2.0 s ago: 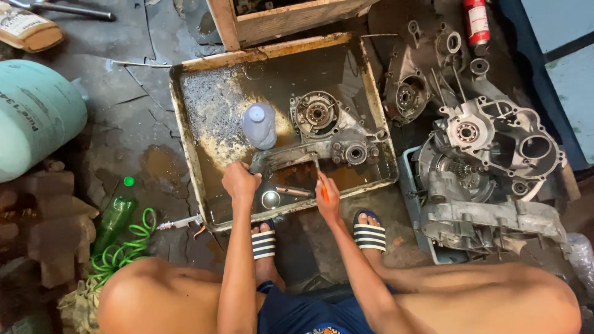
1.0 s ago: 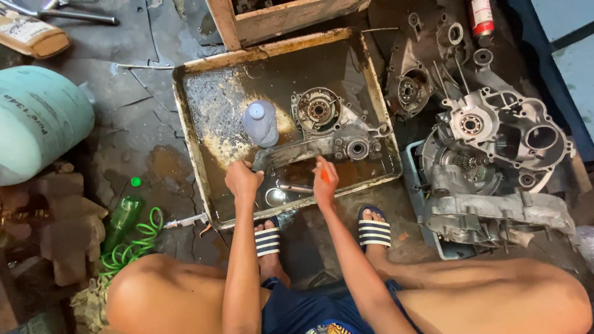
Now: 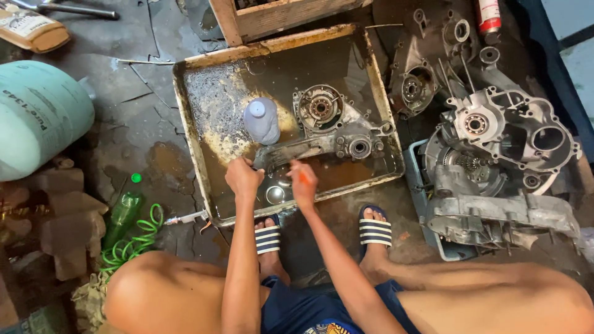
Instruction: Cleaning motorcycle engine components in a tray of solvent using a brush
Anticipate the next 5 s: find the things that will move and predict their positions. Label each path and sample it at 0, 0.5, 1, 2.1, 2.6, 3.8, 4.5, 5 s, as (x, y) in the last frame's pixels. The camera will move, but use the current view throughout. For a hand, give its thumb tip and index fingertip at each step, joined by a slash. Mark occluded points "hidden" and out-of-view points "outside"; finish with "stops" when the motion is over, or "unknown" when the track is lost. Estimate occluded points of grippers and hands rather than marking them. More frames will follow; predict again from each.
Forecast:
orange-handled brush: (301, 174) (288, 168) (285, 163) (322, 187) (324, 186) (303, 180) (294, 175) (295, 163)
right hand: (294, 166)/(291, 170) (286, 166)/(281, 161) (282, 161)/(277, 157) (321, 185)/(324, 179) (319, 184)/(320, 179) (301, 175)/(296, 170) (298, 173)/(289, 168) (294, 161)/(285, 157)

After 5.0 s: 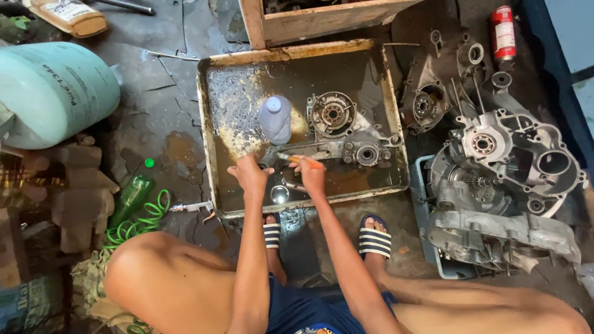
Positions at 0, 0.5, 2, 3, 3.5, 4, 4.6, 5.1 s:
orange-handled brush: (302, 161) (296, 158) (298, 149) (299, 169) (303, 175) (289, 188) (323, 187) (302, 182)
left hand: (271, 173)/(261, 162) (271, 172)/(257, 163) (267, 171)/(247, 157) (267, 171)/(248, 158) stops
right hand: (301, 160)/(293, 155) (293, 156)/(285, 153) (298, 139)/(291, 146) (304, 158)/(294, 166) (309, 167)/(298, 171) (289, 181)/(278, 186) (322, 179)/(314, 180) (300, 175)/(291, 178)

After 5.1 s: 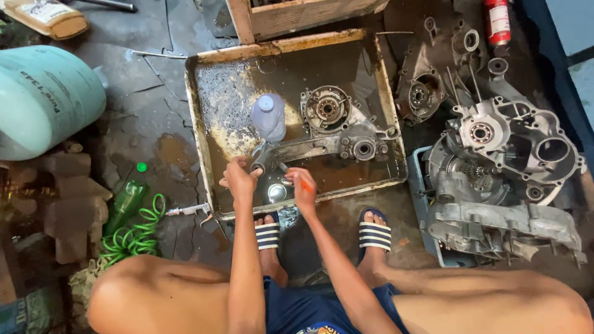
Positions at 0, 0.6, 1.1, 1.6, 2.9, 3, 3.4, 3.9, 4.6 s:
orange-handled brush: (299, 180) (308, 171) (309, 172) (317, 174) (298, 176) (299, 173) (314, 168) (309, 163) (299, 157)
right hand: (296, 173)/(287, 176) (306, 161)/(298, 165) (304, 163)/(300, 162) (310, 165)/(309, 164) (295, 168)/(287, 169) (295, 164)/(288, 167) (311, 158)/(305, 158) (306, 154)/(298, 156) (294, 148)/(284, 157)

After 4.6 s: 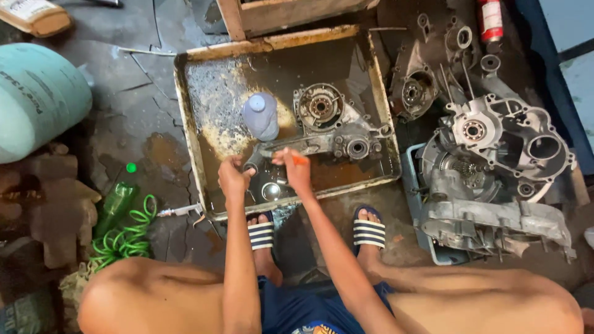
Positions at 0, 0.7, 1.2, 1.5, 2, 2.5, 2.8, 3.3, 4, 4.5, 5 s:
orange-handled brush: (291, 158) (326, 185) (337, 174) (340, 173) (341, 173) (343, 176) (349, 182) (353, 185) (338, 191) (329, 172) (320, 165)
right hand: (285, 148)/(275, 158) (325, 179)/(322, 180) (336, 170)/(331, 169) (337, 167)/(332, 166) (342, 167)/(335, 167) (342, 169)/(336, 170) (349, 175)/(343, 176) (354, 179)/(347, 179) (338, 183)/(335, 187) (327, 166)/(324, 166) (316, 157)/(313, 159)

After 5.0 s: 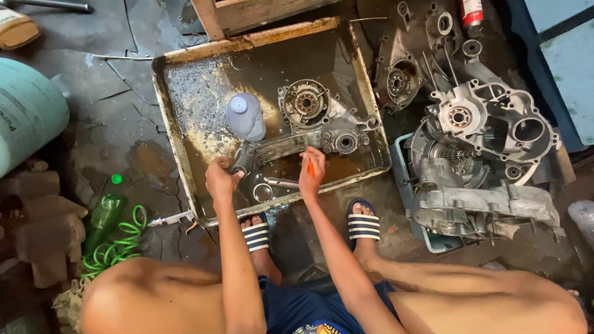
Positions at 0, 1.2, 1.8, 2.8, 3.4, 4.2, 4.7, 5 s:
orange-handled brush: (310, 162) (319, 172) (322, 173) (307, 176) (326, 182) (322, 182) (326, 181) (328, 183)
left hand: (241, 175)/(228, 160) (241, 176)/(228, 163) (240, 174)/(228, 161) (241, 175)/(229, 161) (241, 173)/(230, 159) (243, 172)/(239, 161) stops
right hand: (305, 154)/(302, 156) (314, 164)/(315, 161) (316, 168)/(317, 162) (300, 172)/(299, 168) (324, 174)/(325, 172) (317, 176)/(321, 170) (323, 176)/(326, 171) (323, 176)/(322, 172)

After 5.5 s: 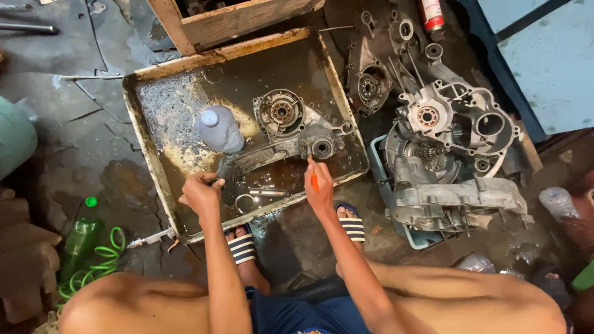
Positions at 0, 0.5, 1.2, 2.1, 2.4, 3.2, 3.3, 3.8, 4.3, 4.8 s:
orange-handled brush: (313, 173) (311, 170) (324, 193) (340, 175) (343, 177) (339, 114) (339, 112) (332, 115) (326, 112) (325, 113)
right hand: (310, 165)/(308, 158) (309, 159)/(308, 151) (324, 185)/(320, 181) (340, 167)/(337, 159) (343, 169)/(338, 161) (332, 113)/(325, 126) (334, 110)/(329, 124) (326, 107)/(323, 122) (316, 107)/(317, 120) (316, 111)/(313, 113)

